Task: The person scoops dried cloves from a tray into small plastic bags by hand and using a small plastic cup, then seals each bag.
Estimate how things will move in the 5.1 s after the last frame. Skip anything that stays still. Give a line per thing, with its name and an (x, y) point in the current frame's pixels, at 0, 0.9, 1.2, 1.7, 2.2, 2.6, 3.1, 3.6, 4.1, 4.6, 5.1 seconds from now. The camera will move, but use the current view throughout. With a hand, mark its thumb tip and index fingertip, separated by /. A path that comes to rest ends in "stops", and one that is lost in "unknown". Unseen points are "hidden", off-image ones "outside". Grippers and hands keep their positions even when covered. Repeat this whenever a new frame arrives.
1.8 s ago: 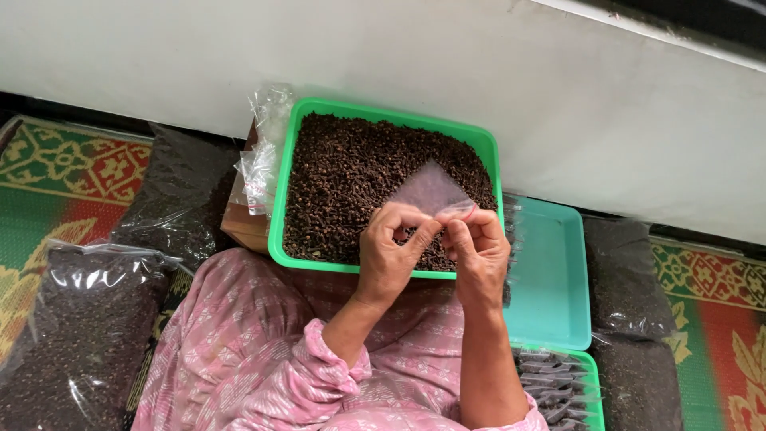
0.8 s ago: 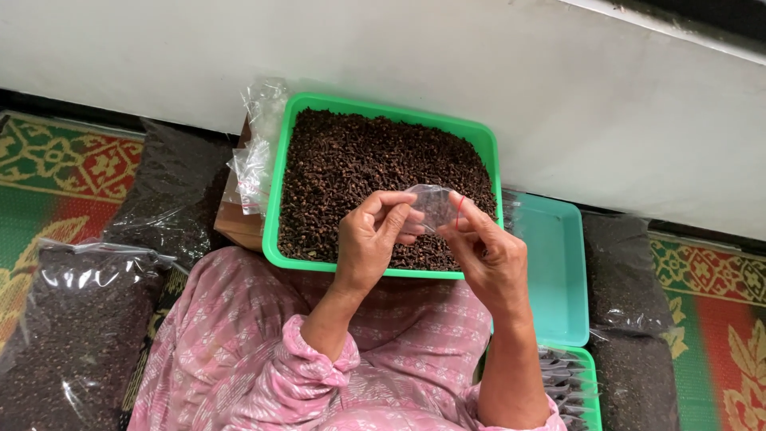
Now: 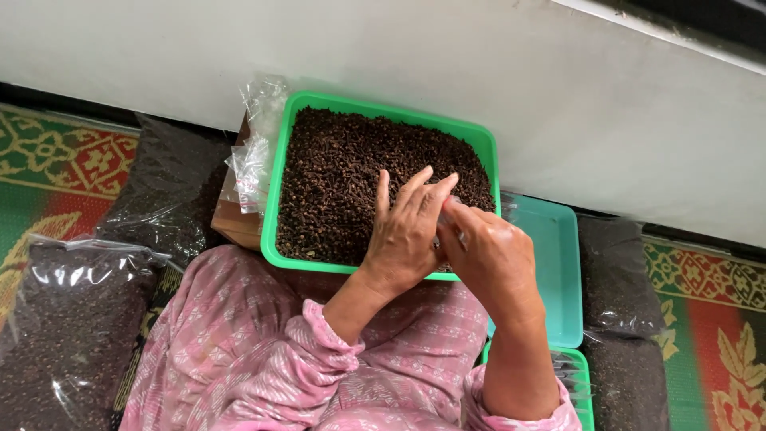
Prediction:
small clear zip bag with red seal: (449, 206) (364, 184) (384, 179) (411, 163) (408, 168) (401, 166) (399, 170) (399, 170) (401, 171) (403, 173) (406, 167)
left hand: (447, 234)/(453, 174) (398, 202)/(364, 151) (414, 193)/(388, 146) (433, 179)/(412, 137) (427, 186)/(411, 155) (421, 182)/(401, 146) (417, 185)/(401, 146) (417, 183)/(401, 150) (417, 186)/(403, 158) (416, 193)/(404, 145) (419, 182)/(405, 161)
right hand: (437, 226)/(446, 217) (476, 181)/(467, 149) (435, 185)/(428, 157) (448, 182)/(439, 161) (416, 166)/(403, 148) (469, 198)/(463, 154) (430, 238)/(444, 185) (423, 205)/(418, 184) (411, 176)/(400, 144) (426, 203)/(432, 158) (421, 219)/(415, 202)

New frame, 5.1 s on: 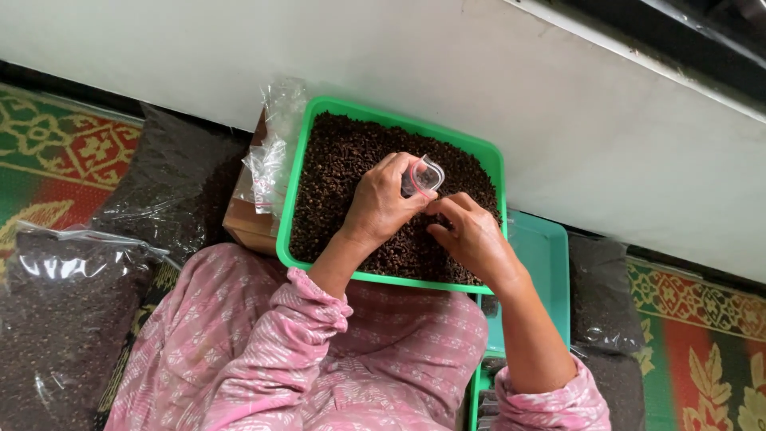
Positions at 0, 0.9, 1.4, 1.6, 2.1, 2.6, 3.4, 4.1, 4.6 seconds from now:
small clear zip bag with red seal: (421, 177) (412, 181) (422, 181) (422, 181) (421, 182) (417, 181) (413, 183) (466, 204) (502, 229)
left hand: (432, 193)/(421, 172) (428, 192)/(416, 171) (428, 196)/(417, 172) (427, 194)/(416, 173) (428, 197)/(417, 173) (426, 193)/(414, 167) (429, 187)/(415, 170) (467, 211)/(460, 186) (455, 181)/(470, 185)
right hand: (430, 229)/(425, 212) (472, 241)/(474, 203) (422, 230)/(426, 198) (436, 213)/(435, 200) (442, 169)/(436, 150) (417, 234)/(419, 202) (429, 184)/(433, 165) (478, 183)/(480, 172) (496, 181)/(503, 169)

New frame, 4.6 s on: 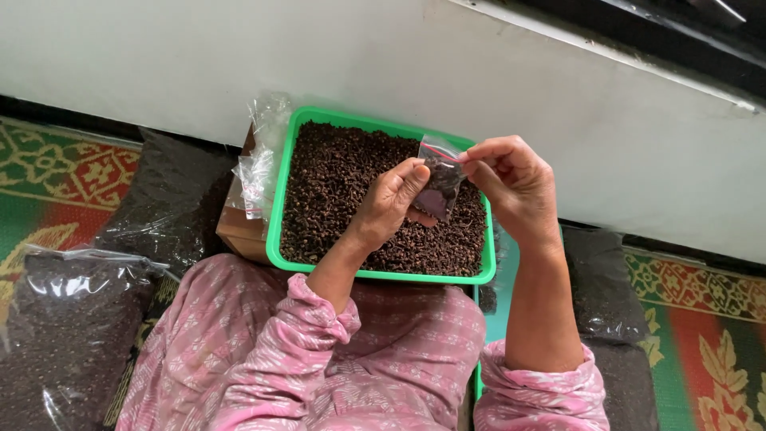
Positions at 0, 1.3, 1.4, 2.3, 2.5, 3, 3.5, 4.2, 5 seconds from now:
small clear zip bag with red seal: (438, 180) (499, 188) (531, 199) (493, 303) (495, 304) (497, 307) (512, 396) hidden hidden
left hand: (427, 166)/(444, 171) (459, 224)/(456, 182) (447, 224)/(452, 194) (424, 242)/(434, 231) (425, 255)/(434, 244) (415, 293)/(424, 283) (378, 326)/(389, 317) (208, 298)/(219, 287) (237, 182)/(242, 182)
right hand: (467, 166)/(473, 153) (499, 184)/(499, 178) (534, 201)/(534, 196) (490, 308)/(495, 299) (491, 315)/(502, 295) (483, 313)/(500, 284) (497, 227)/(490, 220) (348, 246)/(338, 224) (365, 236)/(356, 217)

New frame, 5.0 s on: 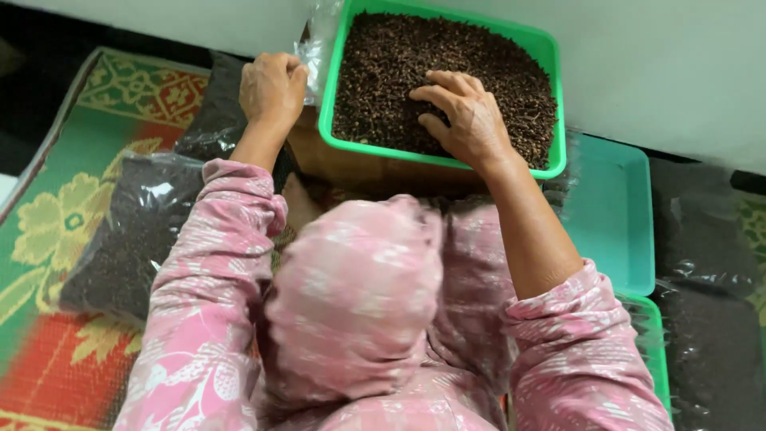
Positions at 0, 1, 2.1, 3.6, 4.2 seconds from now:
left hand: (297, 69)/(302, 73) (327, 79)/(315, 76) (326, 76)/(311, 75) (330, 86)/(325, 90) (334, 81)/(321, 83)

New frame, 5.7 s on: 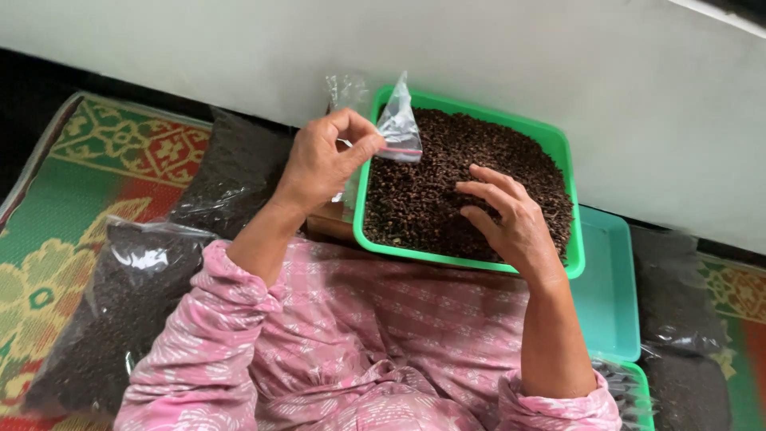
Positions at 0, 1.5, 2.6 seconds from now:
small clear zip bag with red seal: (399, 123) (465, 204) (494, 224)
left hand: (380, 140)/(378, 136) (474, 195)/(480, 196) (498, 218)/(492, 215)
right hand: (462, 210)/(458, 184) (474, 197)/(480, 187) (510, 209)/(509, 210)

